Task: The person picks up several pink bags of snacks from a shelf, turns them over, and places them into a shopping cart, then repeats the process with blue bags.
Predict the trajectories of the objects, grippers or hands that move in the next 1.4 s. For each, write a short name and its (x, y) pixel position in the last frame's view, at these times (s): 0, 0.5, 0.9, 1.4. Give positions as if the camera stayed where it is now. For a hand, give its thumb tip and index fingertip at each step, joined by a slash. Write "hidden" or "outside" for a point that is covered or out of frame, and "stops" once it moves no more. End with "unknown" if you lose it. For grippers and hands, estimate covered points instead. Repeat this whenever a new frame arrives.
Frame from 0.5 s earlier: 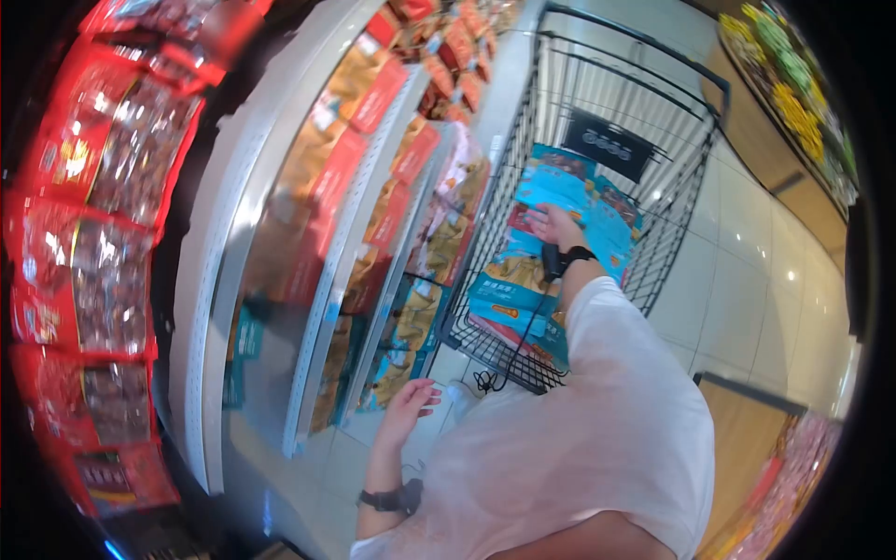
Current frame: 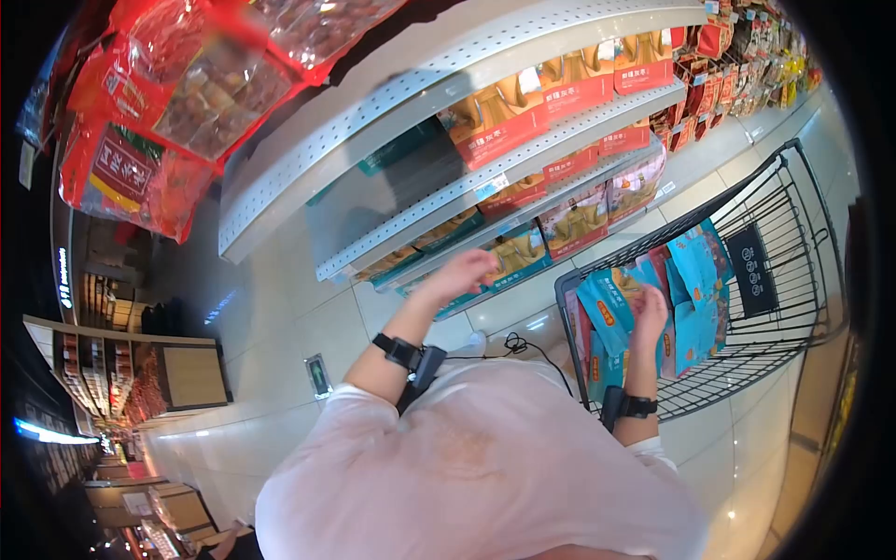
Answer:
teal snack bag: (399, 148) (399, 148) (388, 163) (374, 181)
left hand: (492, 264)/(496, 264) (363, 182)/(359, 177) (359, 150)/(354, 143) (359, 191)/(353, 188)
right hand: (650, 289)/(644, 285) (518, 335)/(513, 335) (483, 384)/(482, 381) (446, 379)/(446, 376)

